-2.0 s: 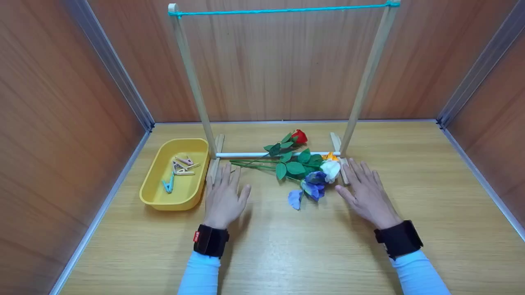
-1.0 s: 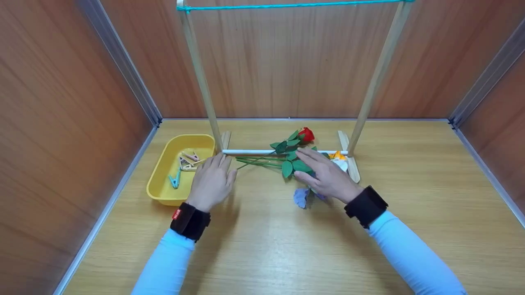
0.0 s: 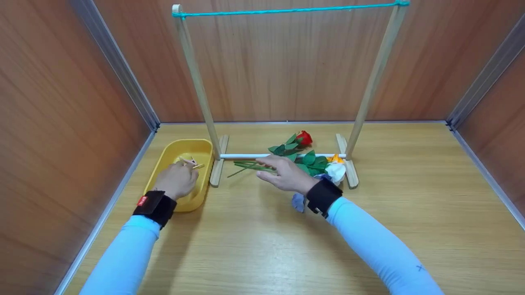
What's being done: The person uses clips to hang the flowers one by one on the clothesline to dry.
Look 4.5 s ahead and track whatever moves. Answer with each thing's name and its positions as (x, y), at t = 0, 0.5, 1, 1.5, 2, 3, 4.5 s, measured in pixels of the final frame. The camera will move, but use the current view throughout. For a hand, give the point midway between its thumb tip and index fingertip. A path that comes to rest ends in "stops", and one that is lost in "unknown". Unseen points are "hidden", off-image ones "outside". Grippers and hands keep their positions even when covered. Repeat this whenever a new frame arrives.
light blue plastic clip: hidden hidden hidden hidden hidden (215, 164) (276, 185)
left hand: (190, 171) (180, 184) (181, 188) unknown
right hand: (252, 167) (245, 173) (245, 173) (244, 174) (248, 174) (251, 172) (279, 185)

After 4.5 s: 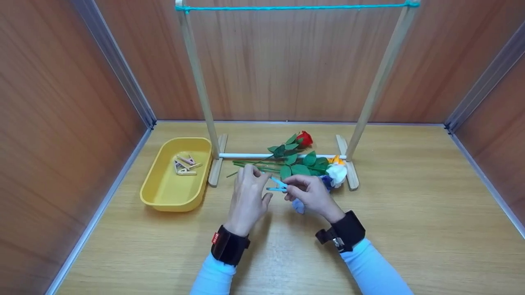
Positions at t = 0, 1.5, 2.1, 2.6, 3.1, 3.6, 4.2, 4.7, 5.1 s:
light blue plastic clip: (278, 186) (276, 185) (265, 177) (263, 176) (261, 176) (262, 177) (262, 177) (262, 176) (266, 175)
red rose with leafy stem: (284, 150) (284, 150) (284, 150) (284, 150) (286, 146) (290, 147) (295, 136) (317, 139) (331, 158)
left hand: (268, 185) (268, 185) (258, 179) (255, 178) (254, 178) (255, 178) (255, 178) stops
right hand: (280, 186) (280, 185) (276, 170) (271, 161) (265, 157) (270, 155) (270, 143) (287, 136) (297, 153)

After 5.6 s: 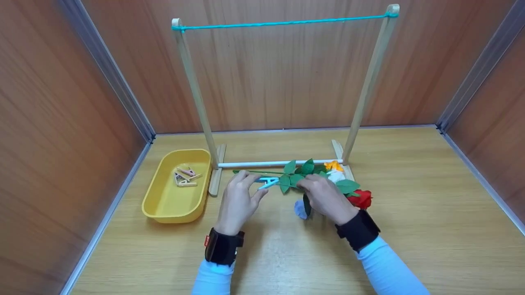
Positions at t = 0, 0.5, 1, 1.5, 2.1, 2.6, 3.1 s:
light blue plastic clip: (269, 182) (267, 183) (268, 183) (268, 184) (265, 181) (265, 178) (261, 159)
red rose with leafy stem: (326, 190) (324, 204) (324, 206) (325, 211) (327, 208) (320, 196) (309, 193)
left hand: (261, 183) (259, 184) (260, 185) (260, 185) (258, 183) (258, 179) (253, 161)
right hand: (295, 188) (295, 201) (295, 201) (286, 208) (290, 197) (290, 180) (287, 169)

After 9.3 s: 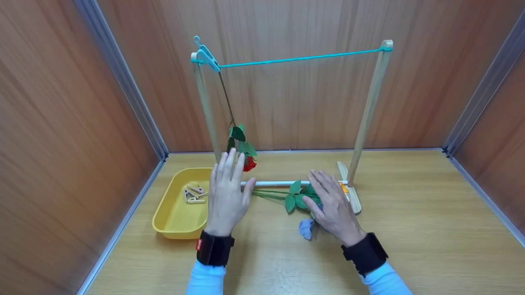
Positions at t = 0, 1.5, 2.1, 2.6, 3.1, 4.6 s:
left hand: (245, 167) (254, 196) (246, 198) (235, 194) (219, 193) (201, 200)
right hand: (303, 186) (284, 208) (270, 204) (263, 198) (252, 196) (234, 208)

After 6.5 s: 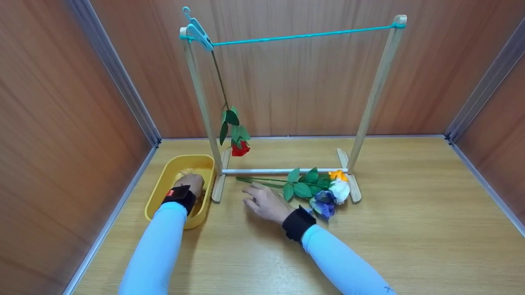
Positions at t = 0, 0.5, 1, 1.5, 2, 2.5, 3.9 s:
wooden clothespin: hidden hidden (201, 181) (203, 181) (203, 187) (202, 184) (215, 173)
left hand: (194, 191) (197, 186) (197, 183) (199, 185) (196, 186) (193, 184) (206, 171)
right hand: (239, 195) (239, 196) (239, 197) (241, 199) (239, 196) (220, 197) (211, 180)

